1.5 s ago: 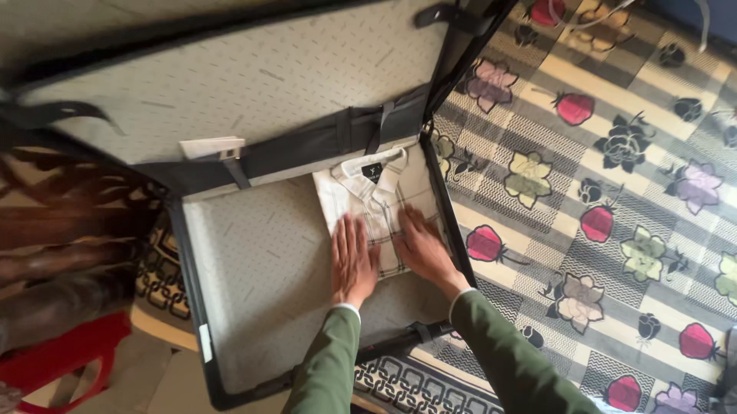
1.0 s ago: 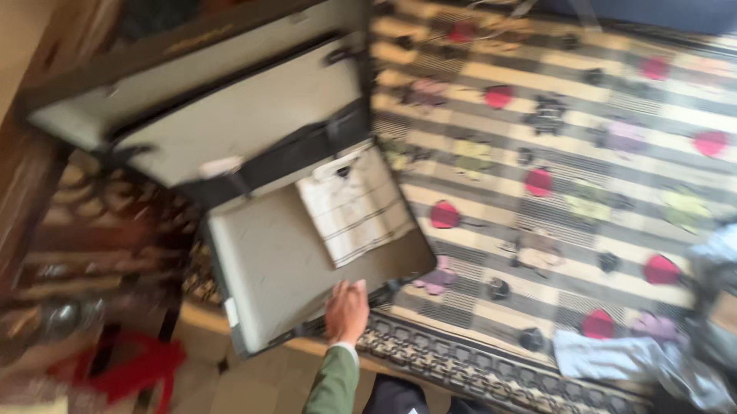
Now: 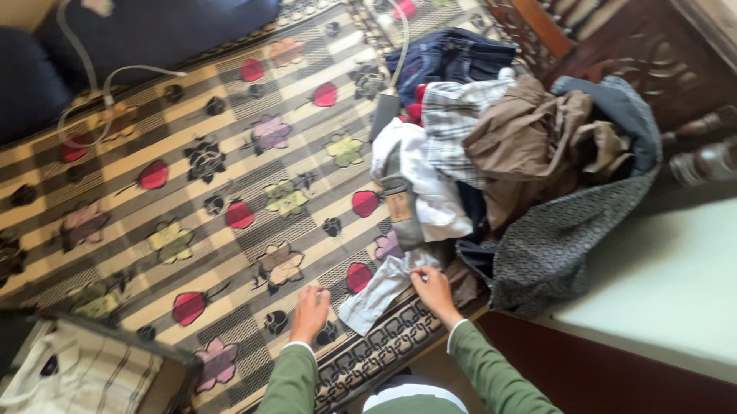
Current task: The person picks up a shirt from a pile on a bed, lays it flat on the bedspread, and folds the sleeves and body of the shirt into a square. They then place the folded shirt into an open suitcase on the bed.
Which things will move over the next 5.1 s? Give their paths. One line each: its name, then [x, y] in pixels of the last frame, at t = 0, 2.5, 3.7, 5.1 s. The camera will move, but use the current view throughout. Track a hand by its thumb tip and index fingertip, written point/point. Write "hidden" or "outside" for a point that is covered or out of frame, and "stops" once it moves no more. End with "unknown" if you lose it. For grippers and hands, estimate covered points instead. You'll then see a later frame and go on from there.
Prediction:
white and grey plaid shirt: [455, 121] [132, 231] [239, 380] [264, 349]
left hand: [326, 292]/[323, 289] [191, 370]/[177, 354] outside [243, 387]/[253, 385]
right hand: [413, 272]/[412, 270] outside/[8, 98] [406, 293]/[397, 288] [289, 317]/[290, 294]

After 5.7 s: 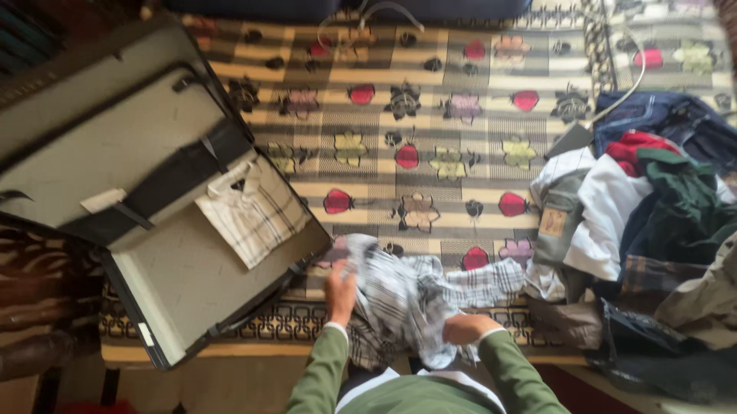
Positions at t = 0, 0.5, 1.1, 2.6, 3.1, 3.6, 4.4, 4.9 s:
white and grey plaid shirt: [401, 301] [418, 333] [429, 314] [422, 285] stops
left hand: [355, 275]/[353, 264] [377, 289]/[380, 273] [336, 246]/[335, 233] [431, 315]/[433, 327] [426, 328]/[430, 331] [440, 332]/[442, 335] [439, 326]/[445, 327] [441, 325]/[443, 325]
right hand: [446, 334]/[440, 331] [443, 285]/[441, 271] [530, 274]/[532, 269] [443, 331]/[446, 327] [449, 347]/[449, 335] [454, 341]/[457, 331] [450, 339]/[450, 336] [451, 338]/[451, 331]

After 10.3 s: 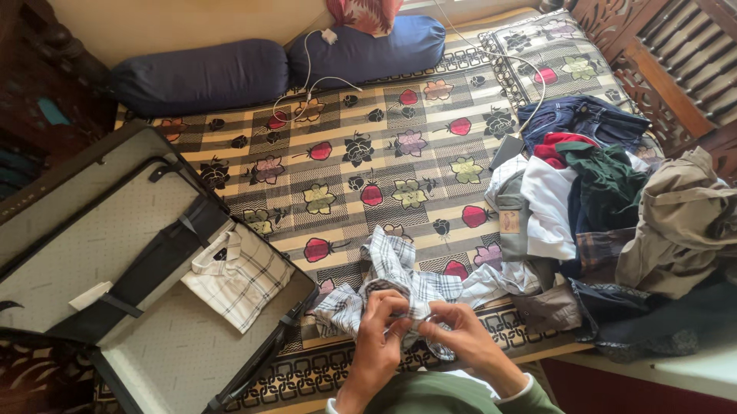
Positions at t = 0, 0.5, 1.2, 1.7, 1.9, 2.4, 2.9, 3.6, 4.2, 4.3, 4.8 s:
white and grey plaid shirt: [394, 290] [395, 303] [429, 305] [425, 303] [437, 284] [453, 285] [503, 233] [400, 257] [398, 257] [398, 257] [395, 266]
left hand: [408, 319]/[407, 308] [430, 339]/[428, 336] [381, 324]/[398, 313] [412, 327]/[393, 324] [415, 315]/[379, 297] [431, 292]/[418, 272] [277, 296]/[271, 298] [392, 355]/[387, 321] [376, 317]/[378, 321] [383, 324]/[380, 323] [334, 319]/[328, 314]
right hand: [419, 329]/[416, 328] [435, 315]/[428, 284] [490, 344]/[489, 334] [462, 337]/[456, 302] [504, 287]/[492, 268] [493, 278]/[488, 248] [656, 135]/[668, 118] [391, 344]/[387, 334] [401, 334]/[392, 322] [397, 323]/[386, 323] [414, 336]/[410, 335]

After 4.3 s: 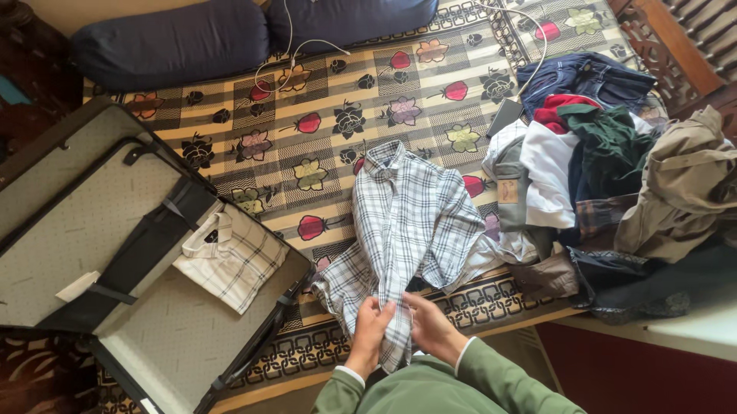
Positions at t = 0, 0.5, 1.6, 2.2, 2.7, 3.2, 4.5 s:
white and grey plaid shirt: [403, 233] [401, 242] [394, 248] [398, 238] [405, 235] stops
left hand: [390, 302]/[387, 300] [340, 299]/[333, 294] [379, 332]/[374, 331] [383, 318]/[384, 321] [394, 318]/[396, 323] [389, 316]/[389, 319] [399, 287]/[385, 281]
right hand: [405, 300]/[393, 300] [422, 313]/[417, 311] [408, 320]/[411, 314] [391, 326]/[392, 321] [401, 326]/[409, 323] [399, 328]/[404, 327] [405, 337]/[407, 337]

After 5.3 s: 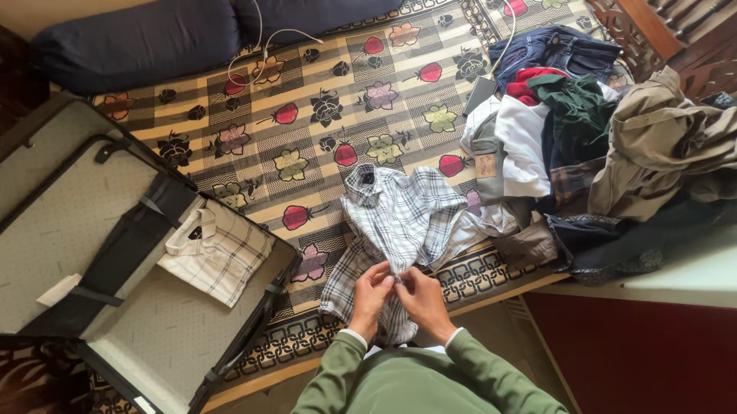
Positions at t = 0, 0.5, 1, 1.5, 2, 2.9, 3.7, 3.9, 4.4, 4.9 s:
white and grey plaid shirt: [394, 236] [393, 239] [393, 237] [392, 237] [397, 240] [397, 241] [396, 245] [397, 256] [394, 274] [398, 270]
left hand: [390, 278]/[391, 266] [393, 285]/[390, 272] [400, 287]/[397, 277] [400, 287]/[393, 278] [399, 294]/[395, 290] [403, 289]/[403, 296] [416, 313]/[413, 311] [426, 333]/[423, 329] [389, 272]/[391, 271] [407, 292]/[399, 269]
right hand: [395, 285]/[401, 279] [405, 288]/[407, 285] [408, 284]/[412, 280] [410, 286]/[406, 286] [405, 298]/[408, 297] [406, 294]/[411, 293] [414, 279]/[428, 264] [405, 283]/[415, 261] [403, 300]/[405, 294] [434, 284]/[443, 272]

